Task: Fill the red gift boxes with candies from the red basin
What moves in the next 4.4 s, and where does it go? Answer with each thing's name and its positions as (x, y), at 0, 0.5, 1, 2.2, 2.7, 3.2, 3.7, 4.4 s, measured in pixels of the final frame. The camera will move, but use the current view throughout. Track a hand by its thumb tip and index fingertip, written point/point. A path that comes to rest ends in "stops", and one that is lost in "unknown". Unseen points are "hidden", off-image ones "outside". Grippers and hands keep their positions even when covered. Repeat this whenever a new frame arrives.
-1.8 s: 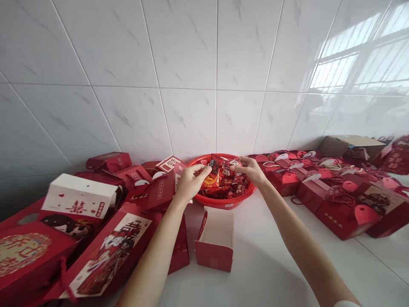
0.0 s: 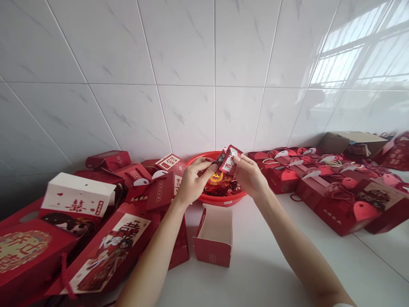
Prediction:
small red gift box with double-happiness label: (213, 238) (213, 238) (213, 238) (213, 238) (224, 238) (226, 236) (227, 236) (231, 237)
small dark wrapped candy: (220, 159) (211, 178) (219, 217) hidden hidden hidden hidden hidden
red and white candy packet: (230, 159) (232, 175) (230, 214) (231, 231) hidden hidden hidden hidden
red snack packet with yellow emblem: (216, 178) (198, 201) (197, 230) (228, 191) (228, 215) (227, 228) (229, 232) hidden
left hand: (219, 165)/(222, 170) (214, 188)/(204, 200) (210, 216)/(199, 221) (221, 190)/(223, 180) (202, 216)/(210, 216) (209, 237)/(205, 227) (217, 240)/(212, 229) (222, 224)/(225, 213)
right hand: (233, 157)/(229, 157) (233, 175)/(232, 173) (222, 213)/(232, 217) (228, 191)/(226, 183) (233, 213)/(226, 206) (234, 213)/(233, 211) (245, 228)/(238, 214) (250, 228)/(250, 216)

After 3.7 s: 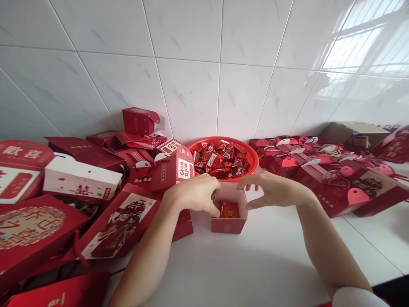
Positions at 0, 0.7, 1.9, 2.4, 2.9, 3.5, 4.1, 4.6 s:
small red gift box with double-happiness label: (229, 212) (232, 213) (234, 223) (233, 225) (251, 215) (293, 180) (303, 175) (303, 175)
small red gift box with rounded flap and cord: (173, 171) (173, 171) (173, 171) (173, 171) (173, 171) (173, 171) (173, 171) (186, 193)
left hand: (218, 217)/(213, 207) (223, 203)/(225, 194) (236, 216)/(228, 211) (227, 222)/(229, 202) (250, 212)/(242, 204) (252, 205)/(247, 194) (195, 157)/(194, 154) (199, 175)/(192, 182)
right hand: (245, 207)/(238, 195) (248, 207)/(250, 198) (242, 195)/(236, 194) (243, 211)/(242, 214) (236, 229)/(239, 202) (280, 180)/(285, 171) (274, 170)/(281, 157) (224, 165)/(220, 157)

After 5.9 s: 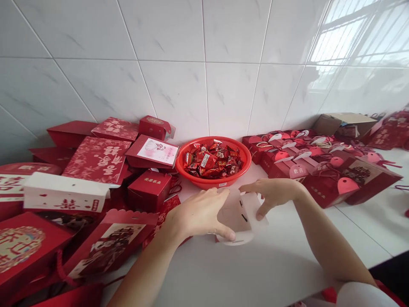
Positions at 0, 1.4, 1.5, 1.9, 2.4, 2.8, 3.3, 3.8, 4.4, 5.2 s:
small red gift box with rounded flap and cord: (234, 217) (222, 218) (221, 218) (219, 217) stops
handful of red wrapped candies: hidden hidden hidden hidden hidden hidden (218, 152) (215, 150) (202, 156) (197, 152)
right hand: (255, 216)/(236, 194) (234, 171)/(233, 173) (229, 170)/(227, 171) (221, 182)/(214, 181) (215, 181)/(213, 182) (219, 167)/(218, 166) (222, 154)/(221, 153) (219, 153)/(217, 150) (217, 166)/(214, 167) (226, 172)/(225, 169)

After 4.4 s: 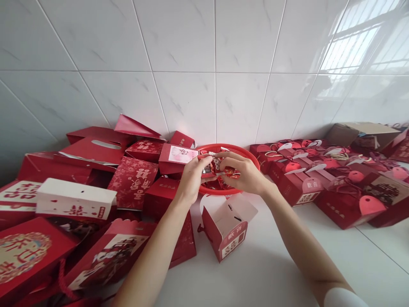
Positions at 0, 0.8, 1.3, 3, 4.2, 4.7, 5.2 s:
handful of red wrapped candies: (210, 165) (202, 162) (201, 161) (201, 159) (208, 161) (213, 173) (228, 209)
left hand: (216, 158)/(214, 160) (213, 161)/(207, 150) (208, 158)/(206, 153) (214, 158)/(205, 148) (218, 162)/(212, 151) (228, 183)/(225, 169) (228, 194)/(227, 191)
right hand: (225, 176)/(222, 177) (233, 181)/(232, 178) (235, 159)/(239, 154) unknown

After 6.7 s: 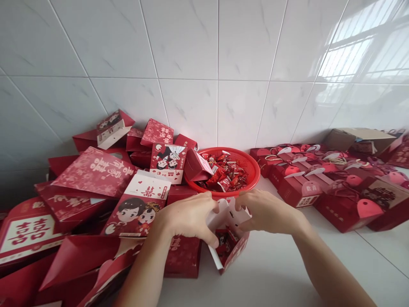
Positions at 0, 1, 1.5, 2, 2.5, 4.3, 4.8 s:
small red gift box with rounded flap and cord: (228, 239) (229, 236) (240, 237) (243, 234) (246, 234) hidden outside
left hand: (218, 246)/(215, 223) (221, 230)/(221, 220) (238, 243)/(236, 225) (240, 237)/(247, 219) (227, 221)/(241, 211) (244, 199)/(248, 198) (239, 198)/(240, 198)
right hand: (240, 229)/(238, 217) (230, 234)/(240, 223) (245, 232)/(244, 219) (257, 202)/(260, 204) (241, 221)/(246, 221) unknown

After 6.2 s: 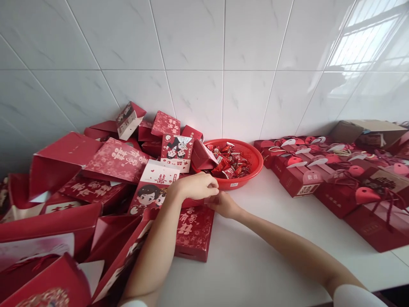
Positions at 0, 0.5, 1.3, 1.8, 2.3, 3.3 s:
red floral gift box with white flap: (192, 229) (244, 221) (234, 200) (234, 200) (233, 200) (231, 197)
red candy packet with white round print: hidden hidden hidden hidden (236, 153) (217, 149)
left hand: (215, 191)/(212, 198) (218, 183)/(206, 189) (235, 182)/(226, 191) (235, 185)/(221, 192) (235, 182)/(228, 192) (217, 147)/(211, 140)
right hand: (208, 206)/(209, 205) (249, 180)/(251, 186) (250, 160)/(251, 165) (231, 179)/(229, 173) (232, 154)/(240, 154) (231, 160)/(222, 154)

